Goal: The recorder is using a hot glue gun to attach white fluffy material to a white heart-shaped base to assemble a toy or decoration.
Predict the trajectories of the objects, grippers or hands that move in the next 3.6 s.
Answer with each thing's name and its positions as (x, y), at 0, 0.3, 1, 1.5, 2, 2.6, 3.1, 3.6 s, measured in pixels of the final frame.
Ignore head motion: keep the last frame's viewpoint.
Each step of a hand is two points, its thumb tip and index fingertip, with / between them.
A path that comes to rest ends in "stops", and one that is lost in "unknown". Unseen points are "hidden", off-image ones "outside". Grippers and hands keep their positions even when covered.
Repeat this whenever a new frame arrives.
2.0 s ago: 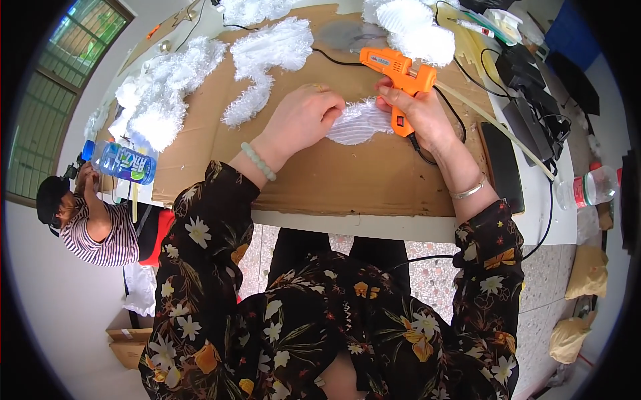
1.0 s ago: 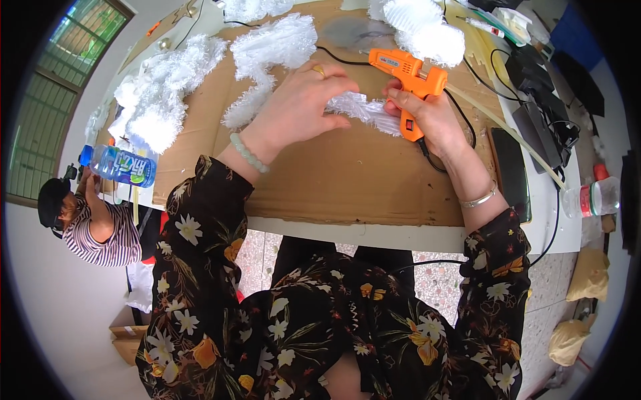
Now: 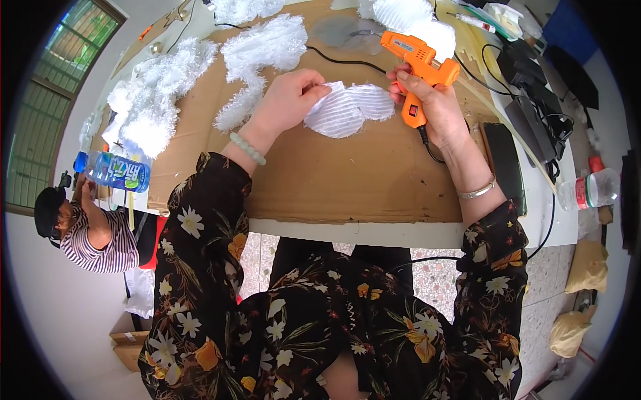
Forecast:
orange hot glue gun: (421, 65) (419, 64) (426, 67) (439, 68) (448, 67) (439, 63) (424, 48) (391, 66)
white ribbed fabric piece: (348, 108) (326, 105) (332, 110) (332, 111) (356, 124) (338, 129) (355, 120) (355, 126)
left hand: (327, 92)/(320, 89) (303, 93)/(298, 82) (308, 136)/(311, 122) (374, 130)/(371, 127) (332, 101)/(320, 93) (312, 117)/(302, 108) (344, 140)/(359, 124) (319, 135)/(343, 115)
right hand: (403, 75)/(399, 68) (401, 74)/(398, 69) (408, 77)/(404, 73) (421, 74)/(418, 69) (430, 72)/(428, 69) (423, 69)/(421, 66) (407, 58)/(401, 52) (374, 76)/(369, 73)

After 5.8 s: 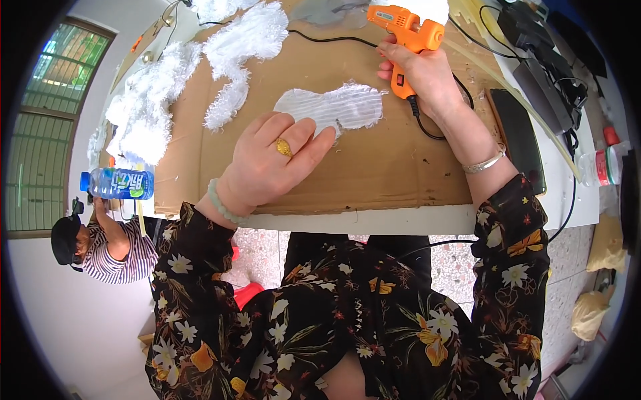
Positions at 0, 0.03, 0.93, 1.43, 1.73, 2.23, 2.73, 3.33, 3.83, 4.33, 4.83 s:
orange hot glue gun: (408, 33) (406, 34) (373, 32) (363, 26) (350, 24) (361, 28) (369, 30) (350, 31) (322, 50) (326, 44) (332, 42)
left hand: (307, 144)/(327, 131) (308, 141)/(328, 128) (294, 136)/(304, 125) (279, 145)/(290, 129) (267, 132)/(276, 114) (274, 126)/(283, 109) (281, 115)/(287, 103) (274, 124)/(280, 114) (259, 135)/(265, 126) (257, 129)/(261, 120) (263, 125)/(268, 117)
right hand: (385, 46)/(384, 42) (384, 46)/(384, 42) (354, 45)/(356, 42) (344, 40)/(345, 36) (333, 37)/(335, 34) (343, 41)/(345, 38) (349, 40)/(352, 38) (332, 45)/(333, 42) (308, 68)/(311, 62) (312, 65)/(316, 59) (317, 64)/(321, 58)

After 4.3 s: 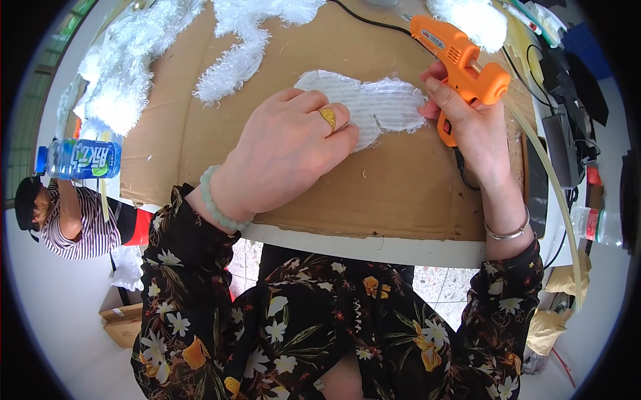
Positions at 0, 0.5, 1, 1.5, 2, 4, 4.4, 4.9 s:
orange hot glue gun: (459, 67) (465, 67) (470, 70) (492, 64) (483, 64) (447, 94) (465, 88) (463, 78)
left hand: (329, 146)/(341, 134) (341, 143)/(354, 134) (347, 143)/(358, 134) (357, 140)/(369, 130) (363, 138)/(380, 125) (313, 79)/(303, 77) (341, 79)/(329, 77) (343, 65)/(332, 63)
right hand: (432, 83)/(430, 72) (438, 85)/(437, 75) (443, 86)/(442, 76) (464, 74)/(460, 64) (457, 78)/(454, 62) (418, 114)/(411, 92) (435, 111)/(429, 90) (433, 104)/(427, 80)

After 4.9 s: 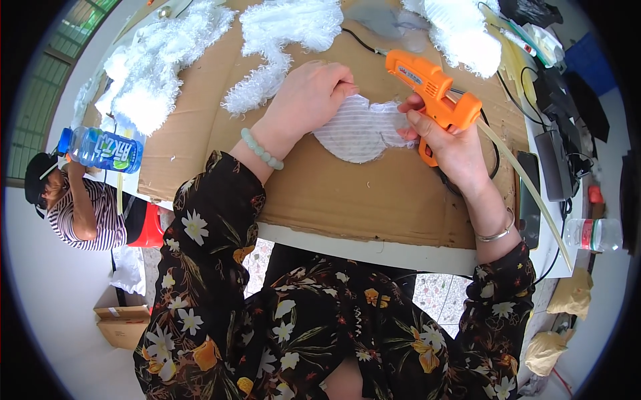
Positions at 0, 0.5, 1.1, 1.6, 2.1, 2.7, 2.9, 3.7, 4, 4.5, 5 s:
orange hot glue gun: (435, 94) (456, 96) (464, 85) (397, 106) (381, 117) (369, 118) (360, 117) (337, 112) stops
white ribbed fabric piece: (363, 126) (376, 118) (375, 121) (352, 121) stops
left hand: (351, 87)/(344, 86) (378, 159)/(383, 139) (363, 162)/(362, 136) (317, 178)/(318, 154) (313, 169)/(307, 153) (305, 177)/(303, 156) (302, 177)/(298, 160) (289, 170)/(288, 160) (294, 174)/(295, 155) (290, 166)/(296, 151) (291, 161)/(289, 155)
right hand: (413, 114)/(410, 98) (435, 110)/(430, 96) (443, 97)/(438, 82) (383, 141)/(386, 120) (372, 145)/(377, 133) (360, 144)/(367, 127) (353, 142)/(361, 126) (336, 138)/(341, 121) (334, 136)/(338, 117) stops

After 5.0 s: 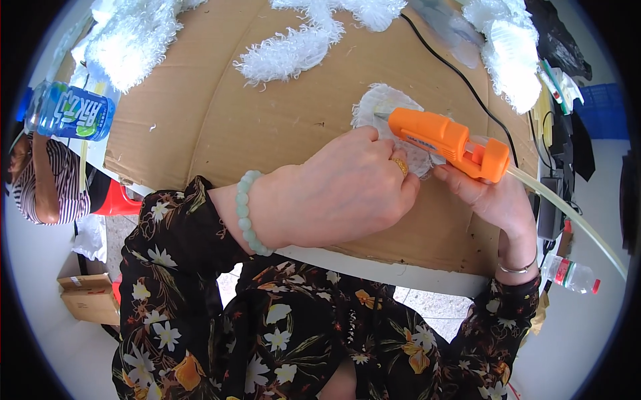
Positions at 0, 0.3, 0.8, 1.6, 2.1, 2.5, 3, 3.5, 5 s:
orange hot glue gun: (448, 142) (467, 141) (528, 147) (537, 189) (537, 179) (538, 175) (540, 172) stops
white ribbed fabric piece: (386, 122) (386, 122) (386, 122) (386, 122) (403, 131) (416, 138) (424, 143) (433, 148) (474, 168)
left hand: (379, 192)/(380, 184) (405, 190)/(417, 174) (424, 201)/(435, 187) (476, 121)/(467, 110) (455, 120)/(456, 118) (472, 132)/(472, 129) (463, 130)/(474, 139) (457, 124)/(476, 133) (421, 83)/(441, 82)
right hand: (439, 175)/(446, 147) (459, 173)/(464, 146) (513, 165)/(499, 160) (536, 188)/(520, 169) (535, 178)/(518, 162) (535, 173)/(519, 159) (538, 171)/(519, 160) (535, 171)/(517, 158) (530, 171)/(514, 156)

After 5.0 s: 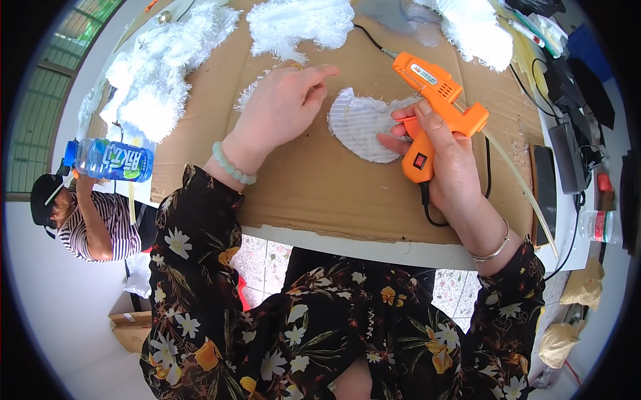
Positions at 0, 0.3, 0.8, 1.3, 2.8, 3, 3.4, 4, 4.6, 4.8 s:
orange hot glue gun: (439, 100) (438, 101) (442, 102) (442, 103) (440, 94) (466, 98) (471, 104) (497, 102) (438, 131) (435, 129)
white ribbed fabric piece: (367, 125) (367, 125) (375, 127) (375, 129) (372, 124) (386, 130) (394, 124) (377, 128) (368, 130) (365, 131)
left hand: (314, 87)/(331, 78) (336, 91)/(349, 69) (345, 104)/(360, 76) (328, 101)/(346, 76) (337, 102)/(372, 77) (346, 121)/(376, 104) (372, 168)/(397, 154) (361, 79)/(365, 82) (363, 93)/(373, 97) (371, 95)/(375, 97)
right hand: (427, 105)/(410, 102) (424, 107)/(409, 104) (427, 108)/(412, 104) (429, 111)/(412, 106) (426, 102)/(408, 99) (452, 100)/(430, 96) (460, 104)/(445, 98) (488, 115)/(466, 102) (427, 156)/(431, 150) (424, 154)/(430, 143)

